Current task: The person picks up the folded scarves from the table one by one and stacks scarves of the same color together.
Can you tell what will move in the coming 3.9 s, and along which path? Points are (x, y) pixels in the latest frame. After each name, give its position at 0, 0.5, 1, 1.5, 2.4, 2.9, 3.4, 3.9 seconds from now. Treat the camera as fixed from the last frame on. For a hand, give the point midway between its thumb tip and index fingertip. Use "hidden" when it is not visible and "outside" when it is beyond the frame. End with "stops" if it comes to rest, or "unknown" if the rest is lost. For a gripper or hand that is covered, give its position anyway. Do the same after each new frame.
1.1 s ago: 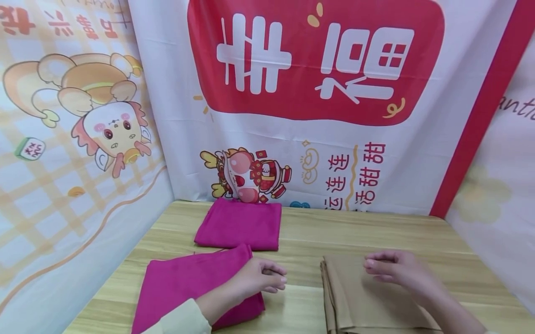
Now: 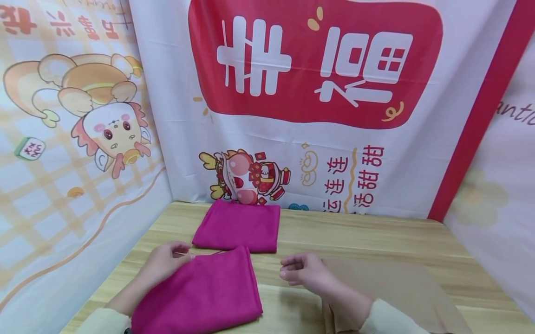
left hand: (190, 252) (153, 253) (145, 259) (151, 269) (151, 272) stops
right hand: (276, 269) (255, 271) (250, 266) (249, 270) (244, 272) (242, 272) stops

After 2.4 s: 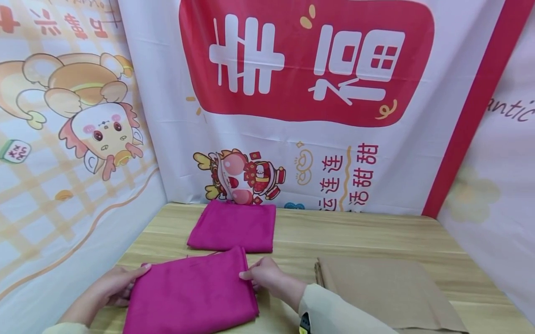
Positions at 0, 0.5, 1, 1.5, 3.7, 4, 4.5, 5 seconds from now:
folded magenta scarf: (193, 292) (193, 293) (193, 293) (193, 292) (193, 288) (196, 286) (201, 283) (207, 282)
left hand: (145, 275) (145, 275) (146, 274) (148, 276) (151, 264) (155, 260) (162, 254) (168, 252)
right hand: (240, 273) (238, 273) (236, 272) (236, 271) (236, 262) (238, 261) (245, 261) (251, 262)

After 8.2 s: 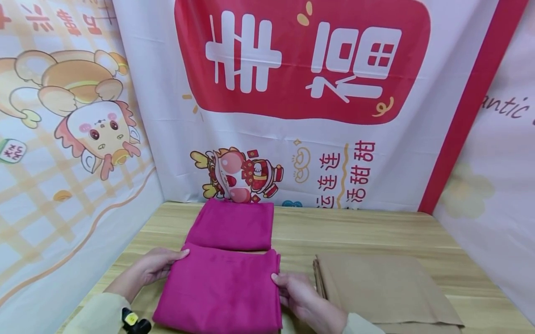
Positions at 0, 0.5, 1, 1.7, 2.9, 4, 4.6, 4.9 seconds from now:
left hand: (187, 256) (185, 256) (185, 258) (183, 260) (178, 255) (179, 224) (189, 221) (190, 221)
right hand: (265, 276) (265, 277) (266, 279) (267, 281) (271, 273) (271, 234) (265, 226) (266, 225)

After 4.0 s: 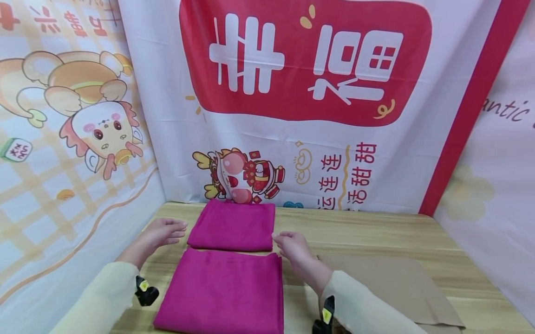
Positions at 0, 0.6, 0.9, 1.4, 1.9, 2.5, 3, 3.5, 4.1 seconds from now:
left hand: (182, 224) (191, 221) (192, 221) (197, 227) stops
right hand: (273, 234) (267, 227) (268, 226) (263, 229) stops

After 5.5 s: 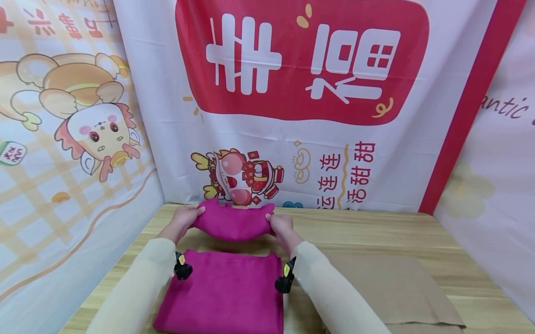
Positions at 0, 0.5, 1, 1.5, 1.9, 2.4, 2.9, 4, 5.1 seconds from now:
folded magenta scarf: (234, 223) (234, 222) (233, 221) (230, 220) (229, 220) (227, 222) (226, 226) (224, 236) (224, 249)
left hand: (201, 211) (200, 208) (197, 205) (194, 205) (193, 205) (189, 208) (187, 208) (181, 218) (177, 229)
right hand: (263, 215) (263, 212) (263, 208) (261, 206) (261, 206) (260, 208) (260, 212) (262, 223) (263, 236)

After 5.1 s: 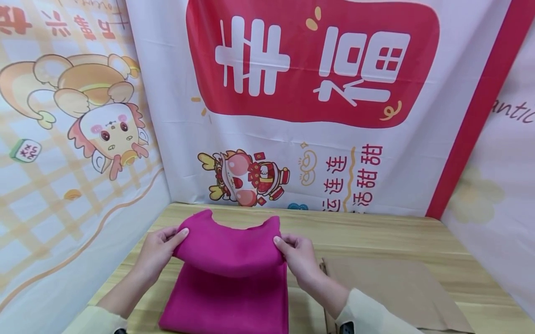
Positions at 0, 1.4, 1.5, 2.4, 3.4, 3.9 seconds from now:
folded magenta scarf: (231, 249) (229, 270) (229, 272) (229, 278) (228, 285) (228, 286)
left hand: (185, 228) (182, 248) (182, 249) (181, 263) unknown
right hand: (270, 237) (269, 262) (269, 264) (270, 279) (271, 298) (271, 301)

